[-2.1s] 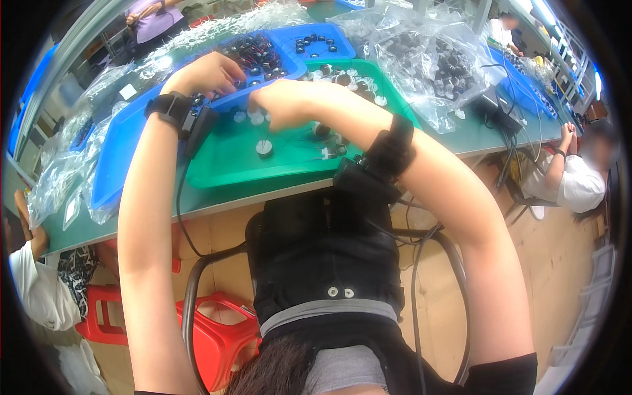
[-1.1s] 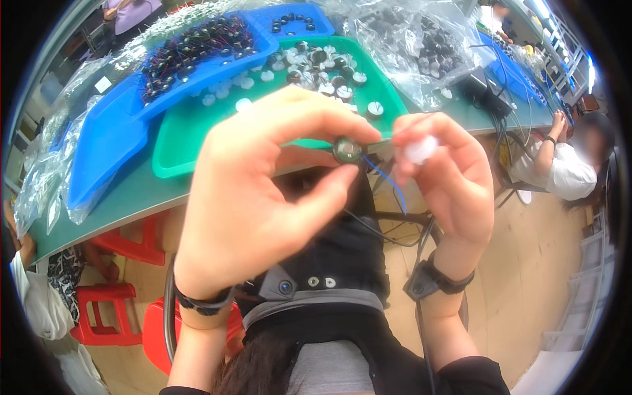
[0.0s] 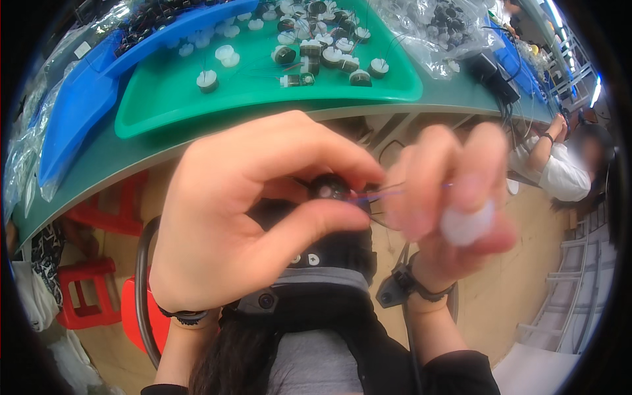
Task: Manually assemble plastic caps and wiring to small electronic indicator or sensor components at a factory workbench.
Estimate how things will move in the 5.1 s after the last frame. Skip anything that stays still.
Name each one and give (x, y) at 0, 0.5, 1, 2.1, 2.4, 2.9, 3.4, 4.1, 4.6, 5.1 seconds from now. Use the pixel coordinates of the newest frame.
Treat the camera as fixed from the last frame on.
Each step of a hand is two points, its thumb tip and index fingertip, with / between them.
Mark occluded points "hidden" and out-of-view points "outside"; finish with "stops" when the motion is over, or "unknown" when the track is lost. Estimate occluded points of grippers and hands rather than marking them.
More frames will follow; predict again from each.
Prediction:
black round component with wires: (329, 190) hidden hidden (210, 255) (213, 267) (210, 265) (242, 263) (247, 259) hidden hidden
white plastic cap: (467, 222) (462, 164) (400, 164) (417, 213) (415, 217) (414, 218) (412, 204) (403, 202) (410, 198) (407, 231)
left hand: (345, 222)/(348, 184) (334, 156)/(342, 163) (316, 159)/(316, 129) (298, 225)/(347, 204) (307, 235)/(347, 212) (312, 232)/(347, 209) (322, 214)/(333, 189) (321, 209)/(340, 197) (316, 194)/(315, 184) (320, 207)/(324, 195)
right hand: (523, 226)/(450, 176) (491, 194)/(460, 132) (391, 197)/(417, 134) (436, 251)/(418, 149) (442, 279)/(426, 187) (445, 277)/(425, 183) (446, 260)/(410, 160) (428, 262)/(410, 159) (408, 226)/(421, 152) (384, 253)/(427, 215)

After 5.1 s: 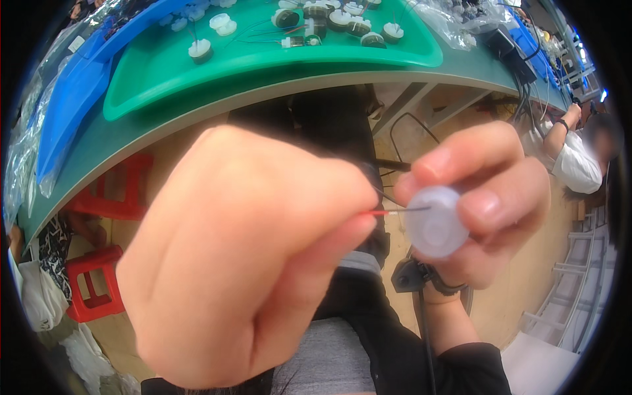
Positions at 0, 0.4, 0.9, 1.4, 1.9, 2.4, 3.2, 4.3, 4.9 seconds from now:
white plastic cap: (436, 222) (431, 210) (431, 241) (425, 266) (418, 256) (405, 262) (430, 251) (432, 272) (422, 282)
left hand: (329, 189)/(335, 173) (368, 207)/(358, 157) (318, 237)/(352, 216) (336, 245)/(338, 231) (327, 229)/(321, 213) (335, 249)/(323, 232) (321, 250)/(299, 223) (382, 271)/(350, 251) (381, 276)/(340, 260)
right hand: (406, 246)/(464, 204) (414, 255)/(460, 210) (393, 252)/(463, 247) (370, 265)/(450, 272) (365, 258)/(451, 256) (366, 249)/(443, 257) (377, 263)/(448, 237) (385, 273)/(454, 251) (368, 280)/(433, 264)

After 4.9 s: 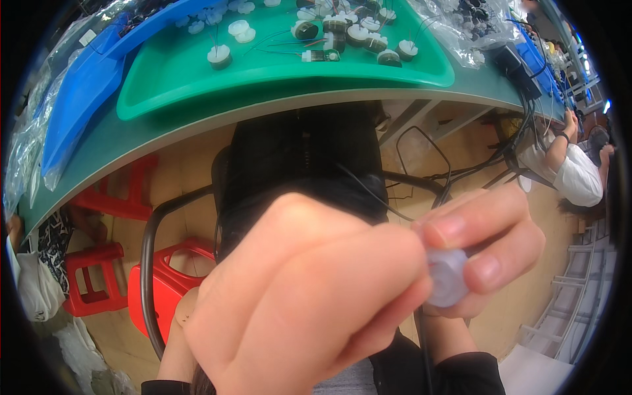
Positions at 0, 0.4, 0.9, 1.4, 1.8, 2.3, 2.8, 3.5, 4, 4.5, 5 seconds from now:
black round component with wires: hidden (340, 273) (340, 238) (348, 208) (364, 197) (374, 226) (375, 241) (370, 264) (364, 261) (360, 240) (355, 222)
white plastic cap: (445, 276) (442, 258) (420, 235) (410, 226) (421, 209) (423, 215) (424, 229) (415, 249) (392, 244) (378, 235) (360, 199)
left hand: (409, 273)/(377, 258) (436, 278)/(383, 205) (395, 235)/(383, 214) (392, 209)/(370, 135) (393, 244)/(369, 146) (376, 245)/(383, 187) (373, 273)/(374, 191) (367, 279)/(360, 223) (370, 271)/(370, 217) (395, 267)/(383, 194) (415, 274)/(312, 145)
right hand: (396, 278)/(457, 259) (399, 265)/(460, 249) (390, 261)/(442, 221) (401, 254)/(434, 202) (436, 249)/(444, 178) (432, 255)/(450, 194) (428, 265)/(447, 202) (424, 284)/(444, 223) (390, 254)/(423, 233) (381, 232)/(411, 193) (364, 225)/(412, 146)

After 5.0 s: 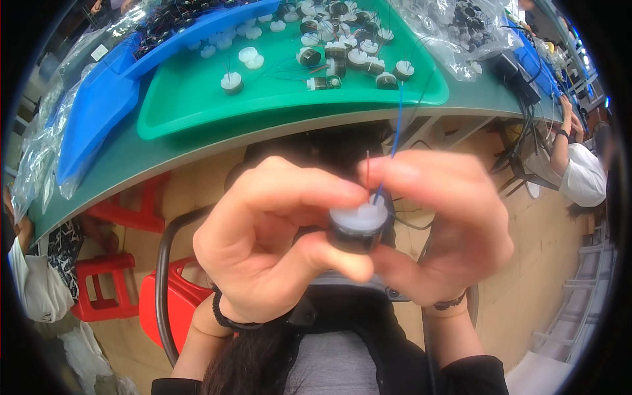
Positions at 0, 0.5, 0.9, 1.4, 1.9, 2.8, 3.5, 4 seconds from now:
black round component with wires: (354, 235) (353, 214) (350, 217) (342, 163) (333, 133) (271, 66) stops
white plastic cap: (358, 214) (357, 197) (353, 200) (359, 162) (341, 128) (271, 61) stops
left hand: (387, 278)/(310, 171) (374, 270)/(325, 173) (372, 258)/(330, 181) (349, 188)/(318, 122) (324, 152)/(305, 123) (191, 23)/(192, 14) (190, 17)/(192, 16) (213, 9)/(213, 13)
right hand: (356, 239)/(391, 172) (373, 203)/(377, 181) (369, 210)/(376, 185) (373, 196)/(391, 84) (362, 146)/(356, 50) (303, 15)/outside (320, 15)/(314, 11) (316, 39)/(310, 20)

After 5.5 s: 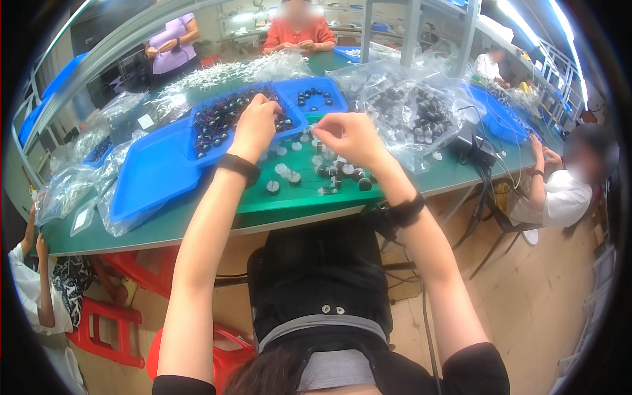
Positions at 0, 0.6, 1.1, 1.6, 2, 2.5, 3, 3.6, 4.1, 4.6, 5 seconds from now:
white plastic cap: hidden hidden hidden hidden hidden hidden hidden (348, 102) (540, 211) (440, 308) (402, 263)
left hand: (269, 116)/(277, 108) (281, 115)/(278, 111) (278, 111)/(273, 108) (258, 92)/(253, 95) (247, 85)/(249, 82) (261, 92)/(263, 104) (283, 159)/(297, 163) (270, 177)/(277, 182) (220, 183)/(230, 185) (197, 216)/(204, 223) (202, 238)/(205, 243)
right hand: (320, 137)/(320, 135) (353, 175)/(345, 170) (304, 156)/(305, 149) (298, 156)/(296, 147) (301, 150)/(298, 145) (298, 146)/(296, 142) (320, 164)/(314, 155) (342, 118)/(343, 99) (550, 217)/(547, 182) (443, 318)/(425, 312) (409, 274)/(397, 257)

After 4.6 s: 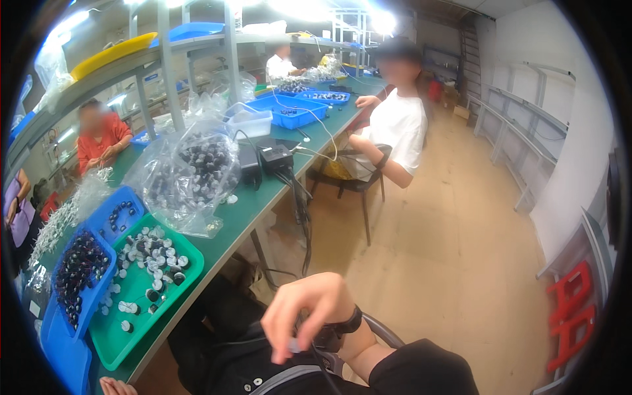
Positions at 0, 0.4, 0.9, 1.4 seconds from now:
white plastic cap: (294, 346) (247, 324) (244, 302) (142, 274)
left hand: (107, 382)/(115, 384) outside (129, 390)/(134, 386) (126, 389)/(131, 385)
right hand: (306, 350)/(284, 359) (260, 328)/(239, 323) (252, 304)/(234, 299) (170, 306)/(148, 288)

